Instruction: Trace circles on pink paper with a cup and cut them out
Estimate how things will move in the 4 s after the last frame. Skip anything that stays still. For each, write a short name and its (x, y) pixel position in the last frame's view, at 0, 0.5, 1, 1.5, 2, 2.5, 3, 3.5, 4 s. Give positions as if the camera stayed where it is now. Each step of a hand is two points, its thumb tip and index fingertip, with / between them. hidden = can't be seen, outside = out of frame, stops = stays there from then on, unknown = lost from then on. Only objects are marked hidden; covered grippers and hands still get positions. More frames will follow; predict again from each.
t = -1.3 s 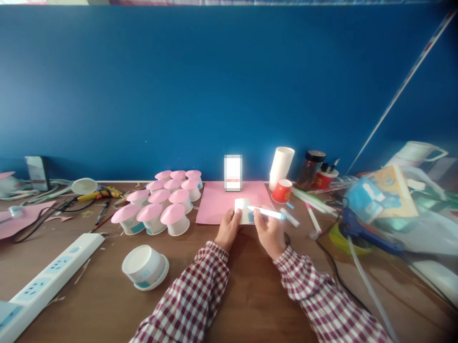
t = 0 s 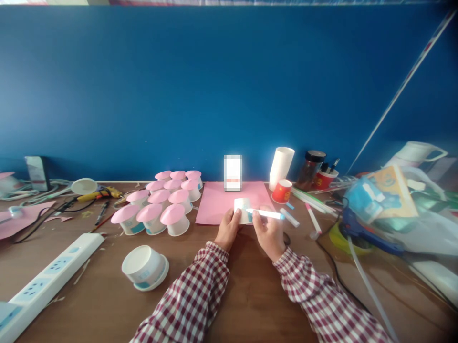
white paper cup with blue drawing: (243, 211) (242, 211) (241, 208) (234, 206) (237, 207) (234, 207) stops
white marker with blue end: (266, 213) (266, 213) (272, 211) (261, 221) (262, 220) (256, 225) stops
left hand: (241, 209)/(246, 210) (240, 209)/(245, 211) (235, 206)/(242, 207) (225, 204)/(238, 204) (242, 213)/(241, 208) (239, 215)/(241, 213) stops
right hand: (256, 210)/(253, 211) (255, 211)/(252, 211) (260, 208)/(257, 207) (250, 215)/(249, 205) (251, 217)/(251, 207) (247, 220)/(246, 212) (249, 219)/(247, 211) (247, 221)/(244, 214) (246, 221)/(244, 214)

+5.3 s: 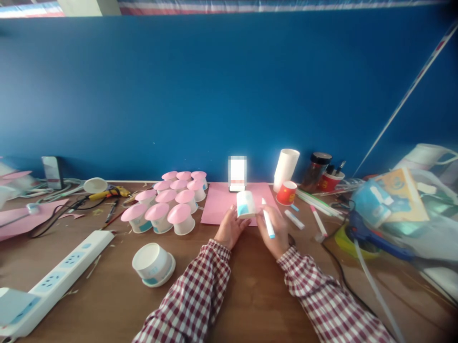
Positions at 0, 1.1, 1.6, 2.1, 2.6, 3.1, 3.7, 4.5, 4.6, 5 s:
white paper cup with blue drawing: (246, 205) (261, 196) (256, 199) (256, 198) (256, 199) (255, 199) (254, 200) (240, 210) stops
white marker with blue end: (268, 222) (286, 214) (281, 216) (281, 216) (281, 217) (280, 217) (280, 217) (265, 225) (263, 225) (261, 228)
left hand: (233, 204)/(244, 202) (217, 209)/(226, 211) (230, 215)/(225, 210) (242, 218)/(244, 217) (246, 220)/(247, 221) (246, 221)/(248, 222) (244, 217)/(247, 218) (231, 205)/(243, 205) (233, 206)/(242, 205) (227, 204)/(243, 205)
right hand: (259, 215)/(258, 208) (272, 205)/(276, 199) (267, 209)/(271, 202) (267, 209)/(272, 201) (267, 209)/(271, 201) (266, 209)/(271, 200) (266, 209)/(270, 201) (256, 219)/(254, 211) (255, 219)/(254, 212) (253, 222)/(250, 214)

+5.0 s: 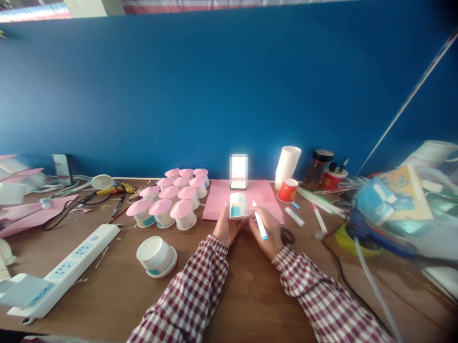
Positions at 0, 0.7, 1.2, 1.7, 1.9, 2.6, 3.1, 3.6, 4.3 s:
white marker with blue end: (260, 224) (258, 223) (270, 213) (265, 221) (265, 221) (263, 223) (259, 225) (258, 224) (264, 226)
right hand: (252, 218)/(250, 210) (245, 221)/(248, 209) (263, 211)/(254, 211) (252, 217)/(252, 213) (252, 217)/(251, 211) (251, 218)/(249, 213) (248, 221)/(246, 215) (248, 221)/(245, 216) (253, 218)/(250, 210)

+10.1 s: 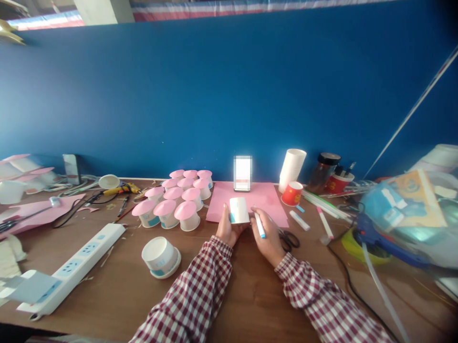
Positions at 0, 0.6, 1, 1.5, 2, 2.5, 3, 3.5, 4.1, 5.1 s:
white marker with blue end: (259, 225) (259, 224) (259, 224) (259, 225) (259, 225) (259, 225) (262, 225) (269, 224) (262, 225) (263, 225)
right hand: (254, 219)/(252, 209) (254, 219)/(252, 209) (254, 219)/(252, 208) (254, 219)/(252, 208) (254, 219)/(252, 208) (254, 219)/(252, 208) (256, 218)/(254, 207) (255, 223)/(252, 220) (251, 225)/(247, 222) (251, 225)/(248, 222)

